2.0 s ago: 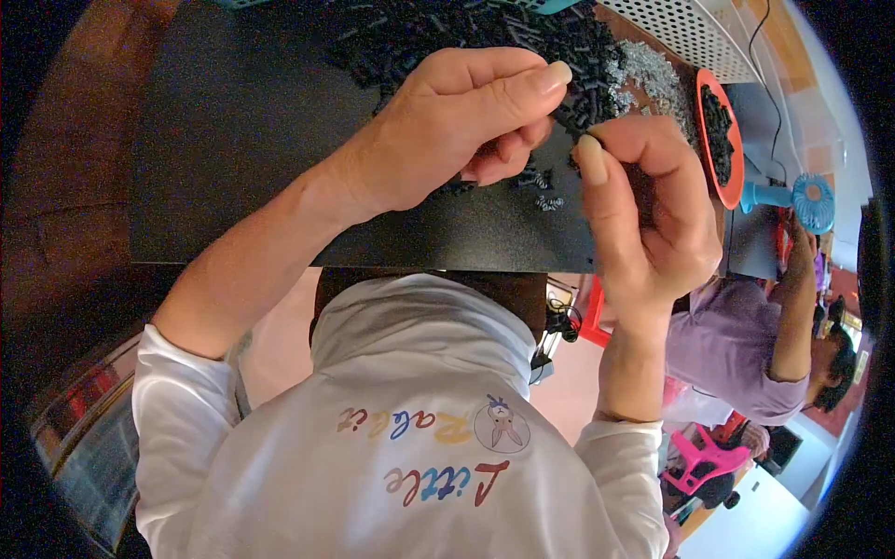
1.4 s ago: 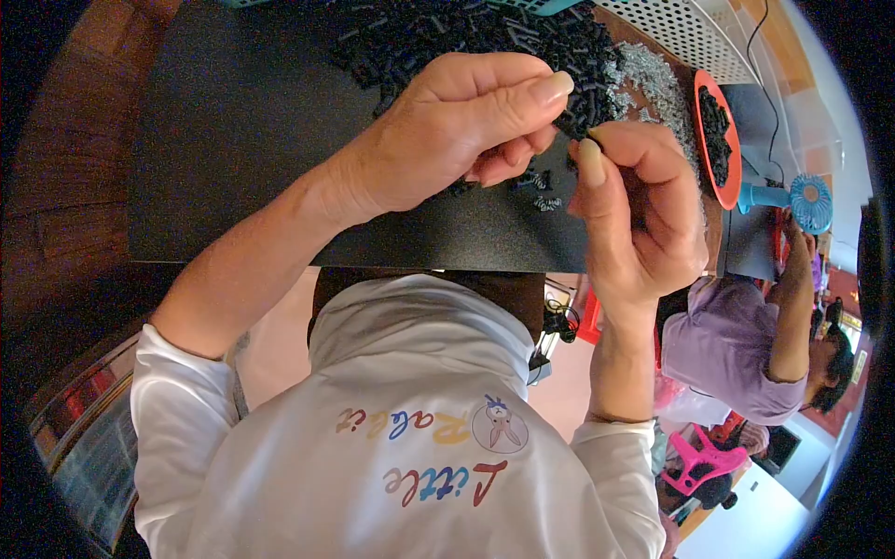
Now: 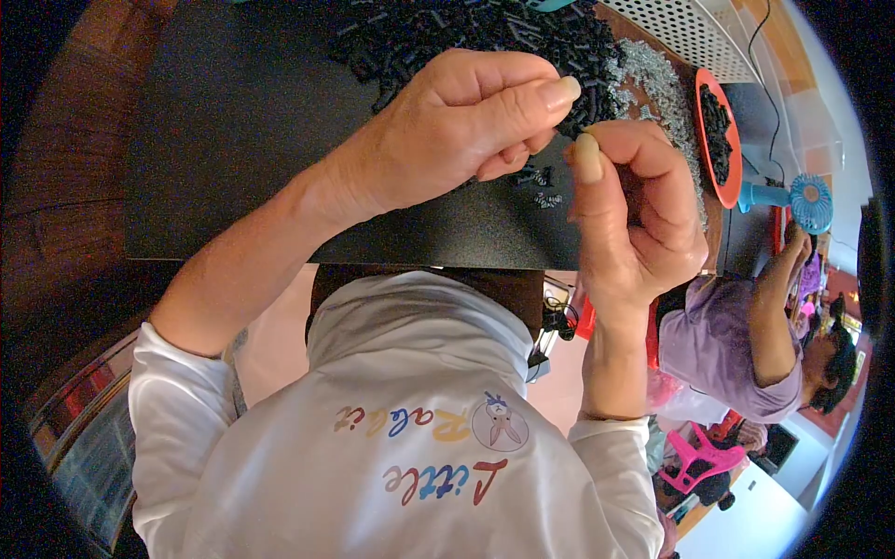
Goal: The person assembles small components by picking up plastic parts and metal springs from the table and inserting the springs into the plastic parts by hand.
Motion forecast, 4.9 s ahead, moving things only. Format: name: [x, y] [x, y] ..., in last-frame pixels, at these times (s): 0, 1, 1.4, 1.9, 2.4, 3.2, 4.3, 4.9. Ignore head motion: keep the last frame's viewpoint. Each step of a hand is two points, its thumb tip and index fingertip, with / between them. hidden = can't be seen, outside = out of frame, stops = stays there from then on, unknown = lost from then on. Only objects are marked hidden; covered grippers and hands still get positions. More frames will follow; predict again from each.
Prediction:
black plastic two-piece assembly: [571, 126] [581, 180] [590, 221] [737, 141] hidden hidden hidden hidden
left hand: [569, 94]/[555, 132] [526, 39]/[489, 136] [505, 47]/[466, 151] [486, 0]/[475, 102] outside/[424, 42] outside/[448, 9] outside/[453, 16] outside/[456, 15]
right hand: [571, 150]/[594, 146] [540, 192]/[586, 161] [551, 228]/[605, 214] [748, 140]/[738, 150] [610, 81]/[604, 55] [566, 80]/[550, 56] [565, 63]/[552, 44] [560, 80]/[544, 56]

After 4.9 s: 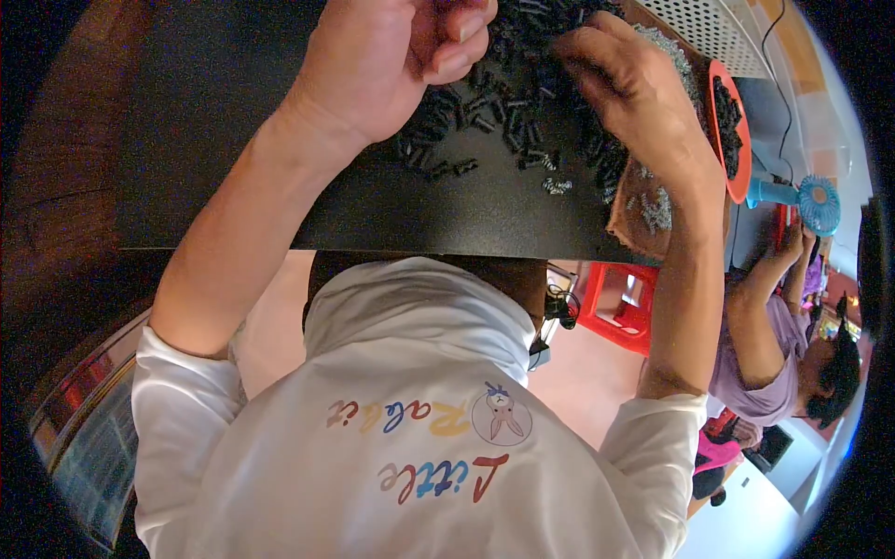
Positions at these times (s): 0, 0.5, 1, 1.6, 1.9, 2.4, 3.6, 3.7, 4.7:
small black plastic sleeve: hidden hidden hidden [544, 64] [556, 81] [563, 61] [527, 79] [523, 80] [522, 62]
left hand: outside outside outside outside/[505, 8] [559, 18]/[531, 62] [559, 29]/[534, 76] [529, 57]/[516, 94] [528, 55]/[513, 95] [520, 35]/[519, 60]
right hand: [575, 68]/[559, 43] [585, 53]/[577, 39] [566, 72]/[568, 55] [559, 76]/[568, 63] [571, 102]/[587, 87] [572, 82]/[585, 80] [534, 107]/[549, 81] [544, 111]/[556, 92] [683, 114]/[676, 101]

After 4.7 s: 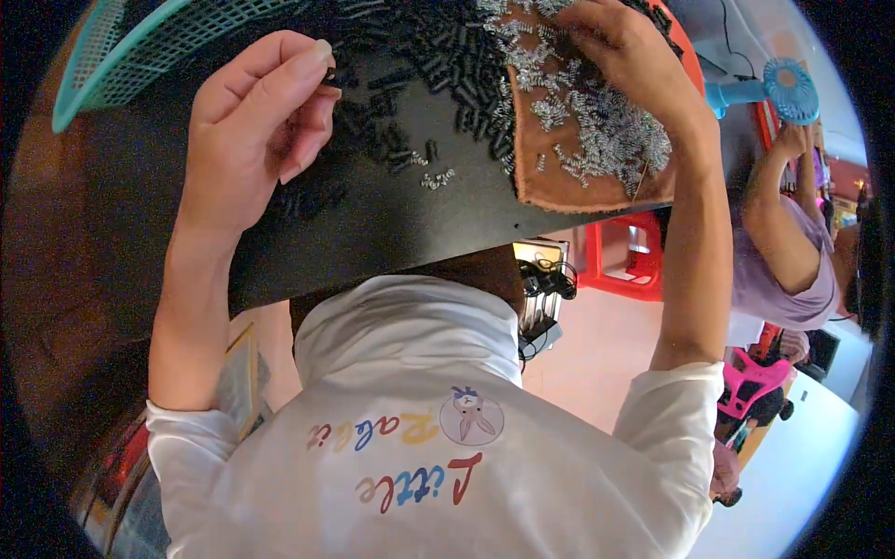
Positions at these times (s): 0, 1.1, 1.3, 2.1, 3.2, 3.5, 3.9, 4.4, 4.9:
small black plastic sleeve: [330, 74] [337, 48] [336, 43] [337, 58] hidden hidden hidden hidden hidden
small metal spring: hidden [543, 10] [484, 32] [346, 57] hidden hidden hidden hidden hidden
left hand: [312, 51]/[330, 72] [303, 28]/[332, 52] [311, 24]/[338, 52] [318, 30]/[337, 82] [250, 1]/[286, 48] [217, 6]/[249, 31] [228, 2]/[258, 30] [213, 5]/[246, 26] [223, 5]/[257, 24]
right hand: [585, 36]/[573, 26] [570, 34]/[562, 21] [509, 38]/[491, 23] [354, 46]/outside [286, 30]/[296, 16] [421, 77]/[401, 60] [424, 69]/[399, 51] [415, 74]/[390, 57] [416, 77]/[399, 61]

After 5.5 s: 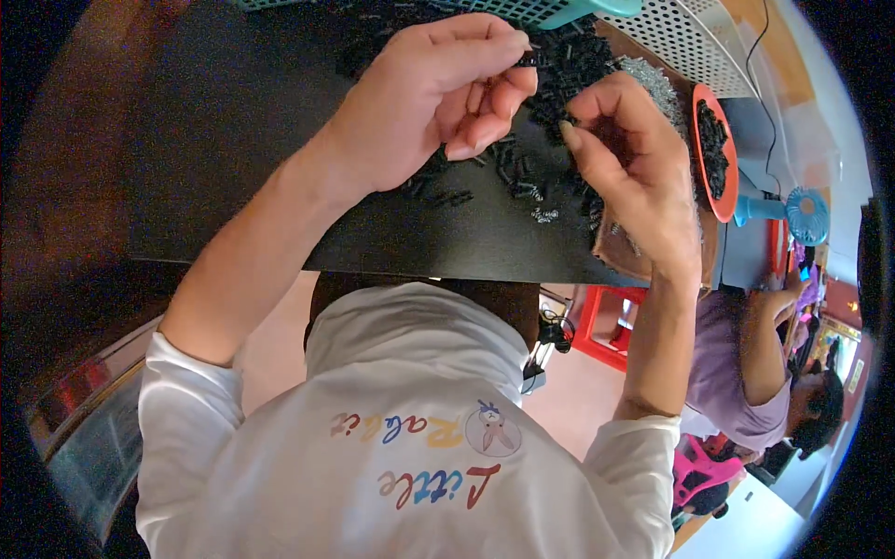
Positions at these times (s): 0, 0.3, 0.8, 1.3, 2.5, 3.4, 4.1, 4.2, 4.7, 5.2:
small black plastic sleeve: [529, 59] [541, 91] [546, 108] [548, 116] [545, 118] [545, 116] [542, 122] [542, 123] [541, 129] hidden
small black plastic plunger: [568, 119] [579, 122] [580, 129] [571, 137] [559, 128] [560, 125] [553, 129] [553, 130] [550, 138] [559, 153]
left hand: [504, 31]/[526, 69] [527, 64]/[543, 92] [541, 86]/[543, 114] [543, 90]/[541, 122] [556, 83]/[509, 131] [552, 79]/[511, 123] [551, 81]/[511, 126] [552, 84]/[512, 129] [547, 96]/[513, 140] [549, 91]/[520, 138]
right hand: [575, 137]/[584, 120] [586, 142]/[598, 121] [594, 148]/[603, 136] [585, 155]/[598, 141] [568, 142]/[578, 134] [565, 138]/[583, 136] [559, 148]/[578, 142] [557, 149]/[577, 143] [547, 155]/[570, 149] [552, 167]/[578, 162]

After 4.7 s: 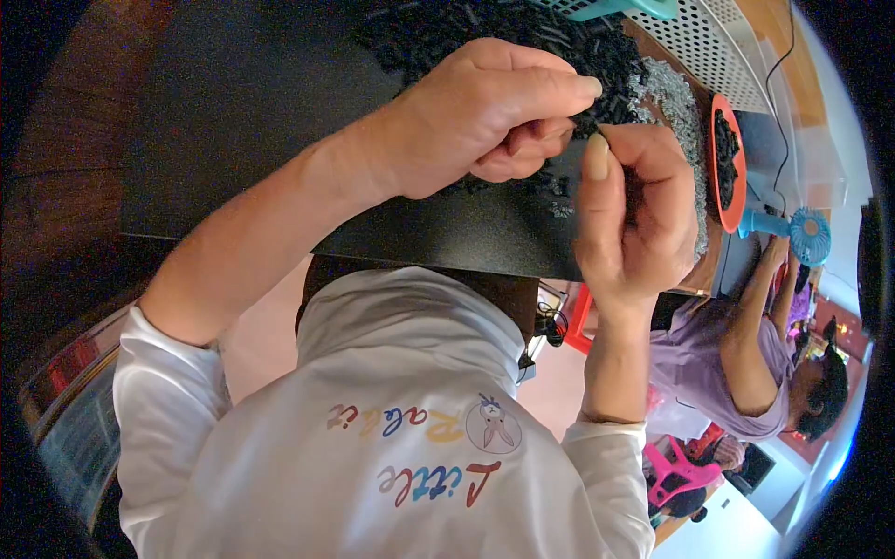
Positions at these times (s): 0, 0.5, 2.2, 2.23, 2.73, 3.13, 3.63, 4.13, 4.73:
small black plastic sleeve: [582, 120] hidden [586, 137] [587, 136] [586, 148] [592, 149] [599, 151] [587, 156] [589, 158]
small black plastic plunger: [590, 130] [596, 146] [593, 148] [594, 147] [593, 156] [601, 156] [608, 166] [596, 167] [598, 169]
left hand: [591, 89]/[553, 128] [594, 85]/[560, 127] [599, 106]/[568, 143] [600, 106]/[569, 143] [600, 121]/[551, 149] [605, 119]/[557, 152] [608, 113]/[572, 152] [603, 121]/[559, 158] [603, 122]/[550, 161]
right hand: [583, 147]/[609, 143] [586, 158]/[615, 157] [587, 164]/[610, 164] [588, 165]/[611, 165] [588, 172]/[607, 175] [600, 170]/[612, 171] [602, 178]/[622, 180] [590, 180]/[615, 180] [590, 179]/[614, 180]

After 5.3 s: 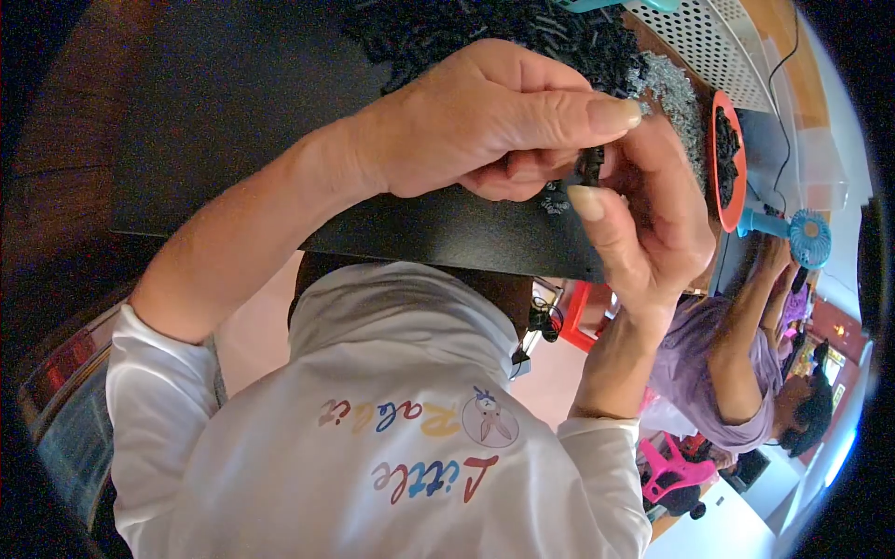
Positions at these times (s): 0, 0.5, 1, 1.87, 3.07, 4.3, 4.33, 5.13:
small black plastic sleeve: [593, 157] [629, 180] [623, 200] hidden hidden hidden hidden hidden
small black plastic plunger: [589, 175] [621, 198] [614, 209] hidden hidden hidden hidden hidden
small black plastic part: hidden hidden hidden hidden [563, 64] [586, 40] [575, 34] hidden
left hand: [624, 108]/[581, 166] [550, 18]/[523, 106] [549, 2]/[510, 95] outside/[500, 31] outside/[495, 8] [589, 3]/[567, 81] outside/[564, 63] outside/[529, 39]
right hand: [564, 186]/[602, 124] [583, 199]/[631, 174] [579, 208]/[625, 193] [641, 118]/[642, 94] [562, 76]/[568, 52] [590, 79]/[595, 56] [593, 105]/[598, 81] [499, 536]/[473, 517]

